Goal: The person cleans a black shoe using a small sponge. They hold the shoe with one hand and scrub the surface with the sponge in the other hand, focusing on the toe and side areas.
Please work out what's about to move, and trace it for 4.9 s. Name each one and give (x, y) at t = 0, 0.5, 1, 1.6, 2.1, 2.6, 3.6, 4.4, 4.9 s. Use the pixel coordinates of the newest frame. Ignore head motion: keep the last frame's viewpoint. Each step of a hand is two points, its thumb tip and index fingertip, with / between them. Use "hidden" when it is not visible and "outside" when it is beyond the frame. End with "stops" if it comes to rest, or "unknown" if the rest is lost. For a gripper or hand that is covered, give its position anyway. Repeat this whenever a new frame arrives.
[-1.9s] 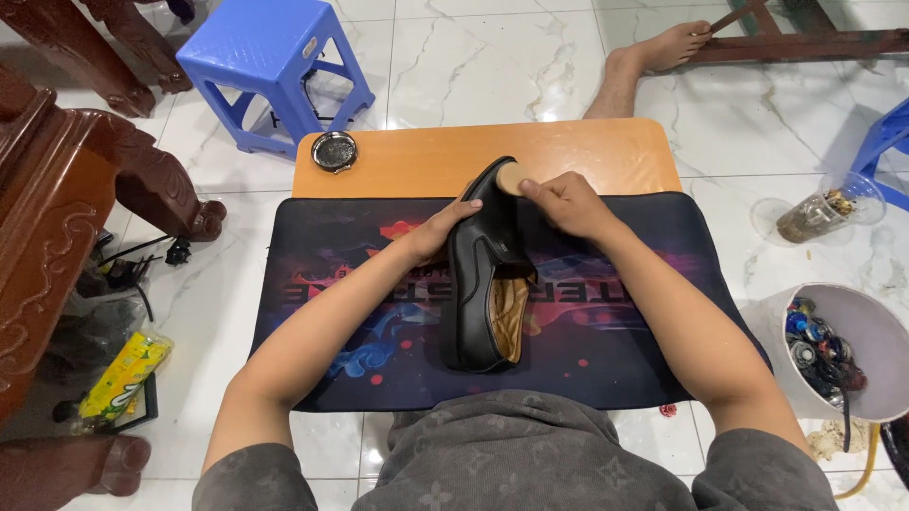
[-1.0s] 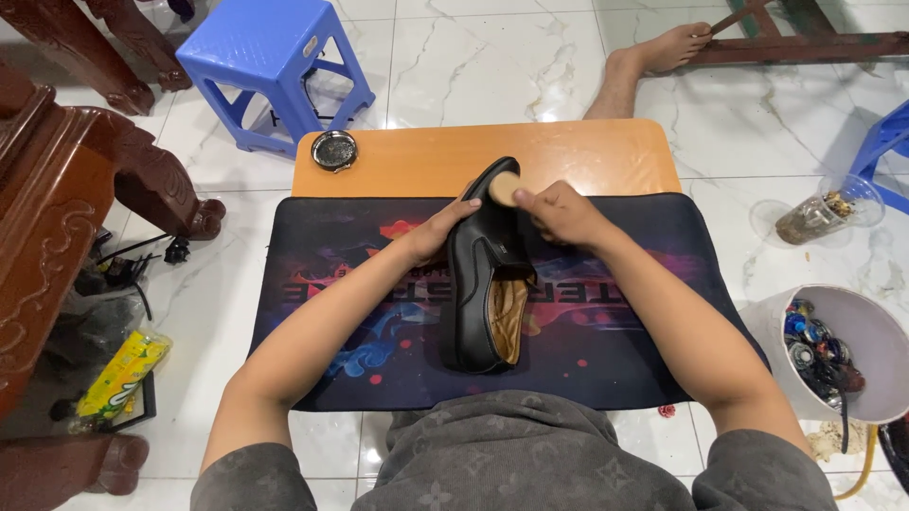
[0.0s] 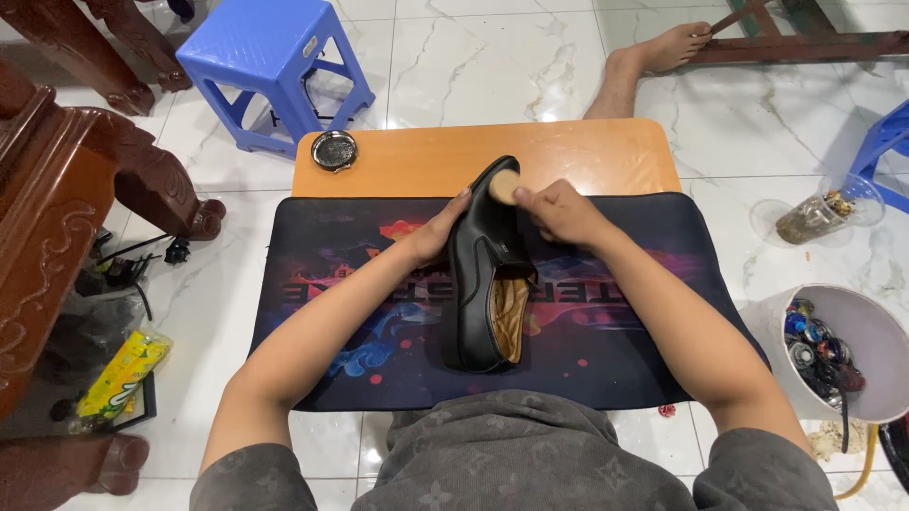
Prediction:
small wooden polishing brush: (513, 190) (500, 214) (506, 199) (511, 198) (510, 225) (513, 203) (515, 194) stops
left hand: (470, 179)/(496, 188) (475, 188)/(493, 184) (469, 184)/(494, 188) (474, 187)/(492, 191) (475, 183)/(494, 195) (472, 188)/(487, 185) (471, 189)/(486, 193) (473, 191)/(490, 208) (467, 191)/(484, 207)
right hand: (516, 187)/(554, 229) (501, 212)/(548, 250) (505, 196)/(548, 238) (511, 196)/(554, 235) (512, 227)/(562, 248) (514, 201)/(563, 233) (519, 196)/(557, 231) (520, 193)/(564, 230) (525, 190)/(566, 225)

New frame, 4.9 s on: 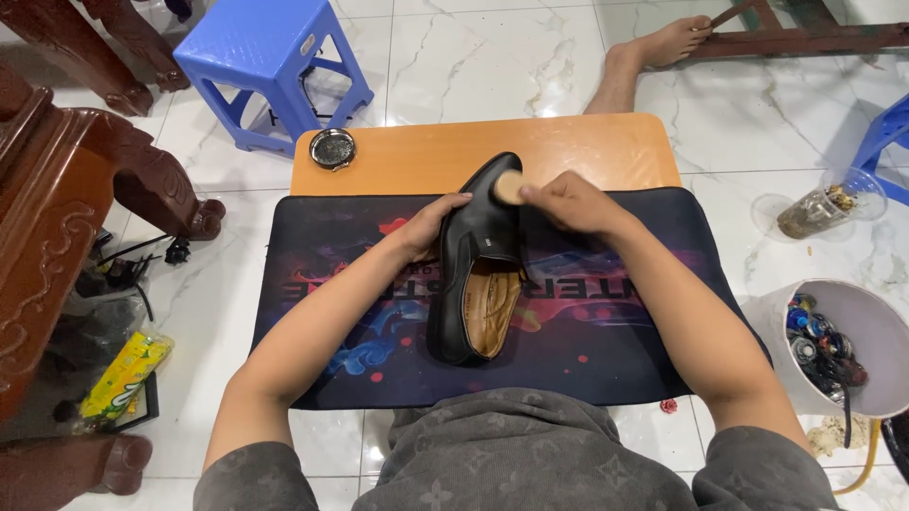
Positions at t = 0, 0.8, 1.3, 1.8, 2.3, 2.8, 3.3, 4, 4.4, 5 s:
small wooden polishing brush: (518, 190) (528, 180) (531, 175) (512, 205) (523, 181) (526, 181) (524, 188) (528, 184) (527, 184) (523, 207)
left hand: (466, 190)/(483, 206) (486, 221)/(493, 197) stops
right hand: (524, 189)/(566, 224) (531, 180)/(554, 212) (534, 173)/(550, 209) (513, 203)/(534, 230) (529, 181)/(546, 211) (529, 179)/(550, 211) (527, 194)/(552, 217) (531, 186)/(551, 215) (528, 183)/(555, 214) (524, 208)/(555, 232)

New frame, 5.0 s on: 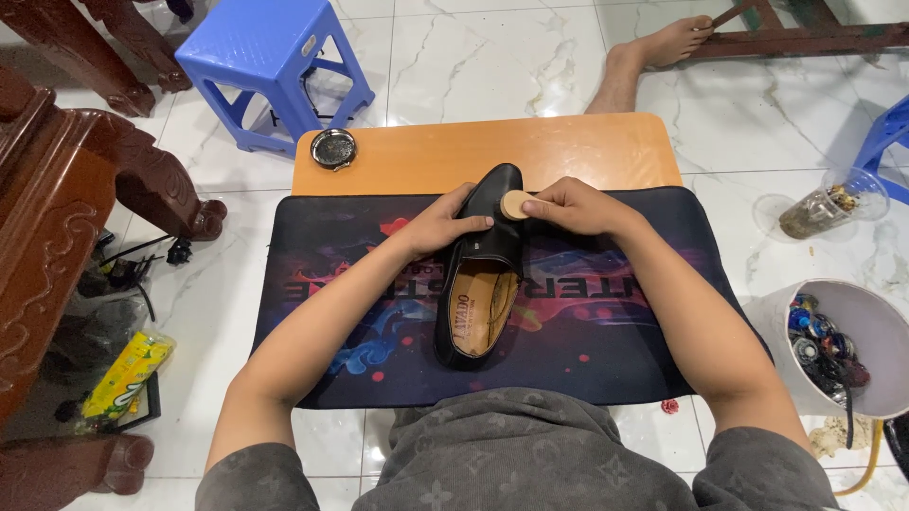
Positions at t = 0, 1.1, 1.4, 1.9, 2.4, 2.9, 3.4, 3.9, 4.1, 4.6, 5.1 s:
small wooden polishing brush: (523, 206) (517, 224) (517, 217) (517, 218) (518, 203) (519, 203) (517, 216) (517, 217) (518, 223) stops
right hand: (524, 207)/(555, 230) (521, 225)/(549, 250) (524, 220)/(539, 243) (518, 222)/(544, 241) (518, 205)/(553, 231) (520, 204)/(559, 233) (517, 215)/(563, 239) (518, 219)/(555, 246) (521, 225)/(561, 248) (520, 220)/(568, 242) (513, 227)/(562, 247)

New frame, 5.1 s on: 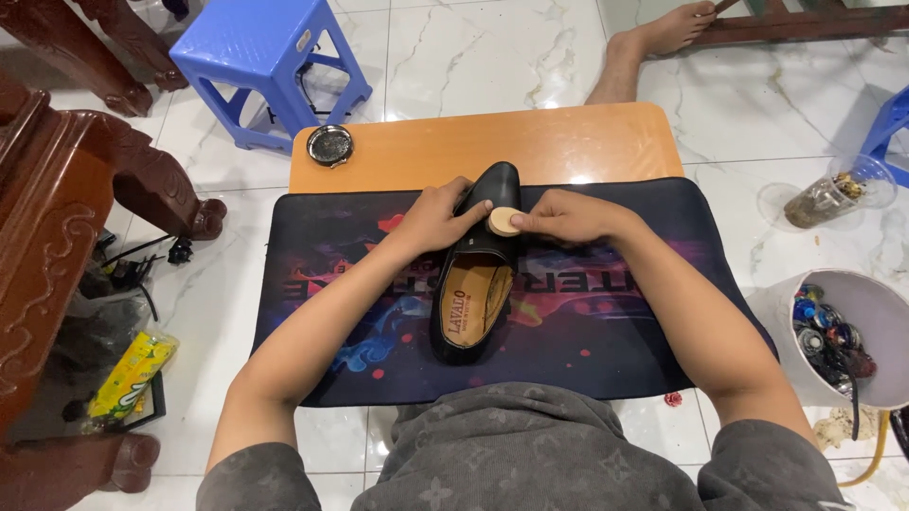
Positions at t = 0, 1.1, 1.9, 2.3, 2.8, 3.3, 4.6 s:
small wooden polishing brush: (513, 221) (523, 205) (523, 196) (524, 194) (526, 191) (522, 206) (523, 192)
right hand: (511, 220)/(561, 240) (519, 211)/(543, 228) (514, 199)/(540, 225) (512, 199)/(547, 222) (515, 196)/(551, 222) (513, 205)/(554, 234) (515, 192)/(554, 226)

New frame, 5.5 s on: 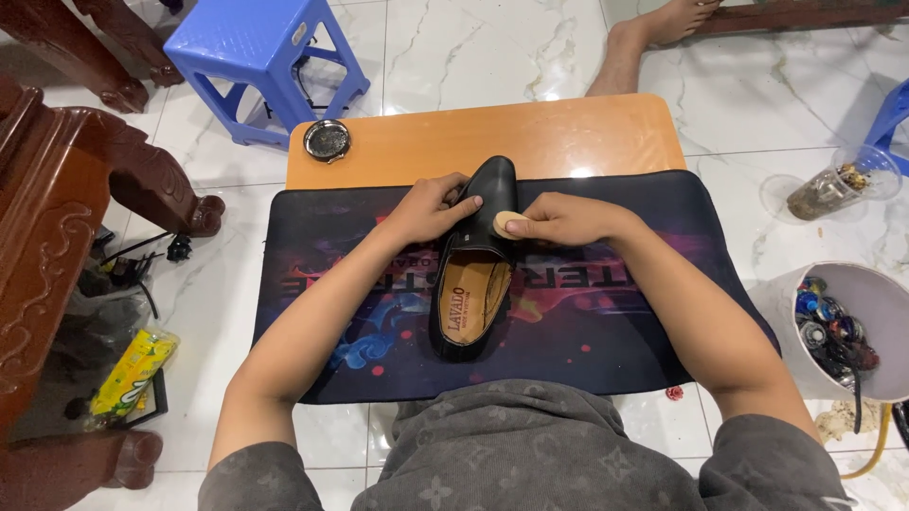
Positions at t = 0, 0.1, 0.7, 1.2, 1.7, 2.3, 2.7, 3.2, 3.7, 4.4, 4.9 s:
small wooden polishing brush: (514, 224) (515, 216) (512, 227) (515, 238) (513, 224) (507, 224) (506, 228) (508, 221) (501, 237) (501, 219) (498, 232)
right hand: (503, 225)/(551, 247) (506, 222)/(556, 242) (505, 226)/(553, 252) (509, 237)/(558, 254) (509, 222)/(550, 251) (507, 227)/(487, 200) (516, 237)/(483, 215) (507, 231)/(474, 205) (509, 248)/(470, 225) (500, 225)/(472, 202) (499, 240)/(470, 218)

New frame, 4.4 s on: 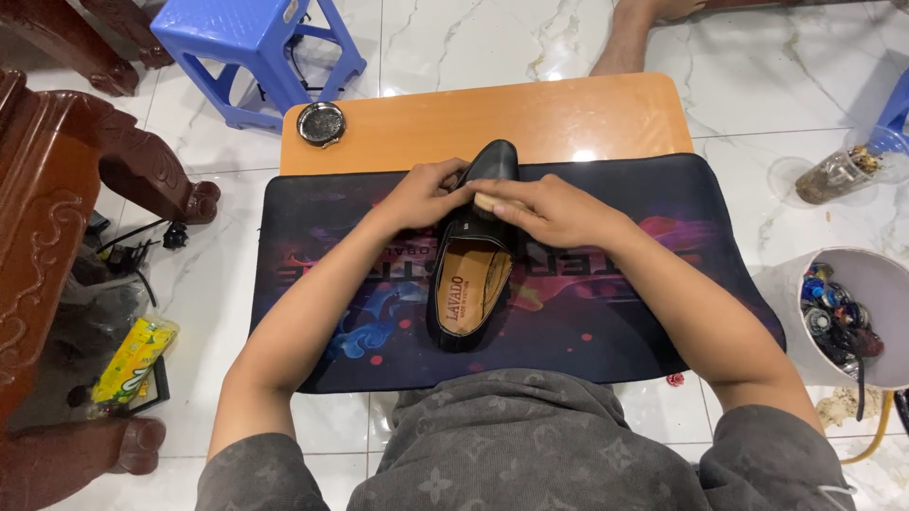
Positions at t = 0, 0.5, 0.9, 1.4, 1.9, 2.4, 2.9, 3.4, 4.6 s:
small wooden polishing brush: (501, 204) (498, 218) (500, 216) (498, 213) (494, 204) (492, 210) (496, 203) (501, 207) (513, 189)
right hand: (499, 211)/(471, 186) (499, 226)/(469, 204) (504, 221)/(468, 202) (502, 218)/(483, 201) (504, 212)/(481, 193) (498, 217)/(473, 196) (505, 211)/(477, 193) (510, 210)/(481, 195) (518, 202)/(492, 177)

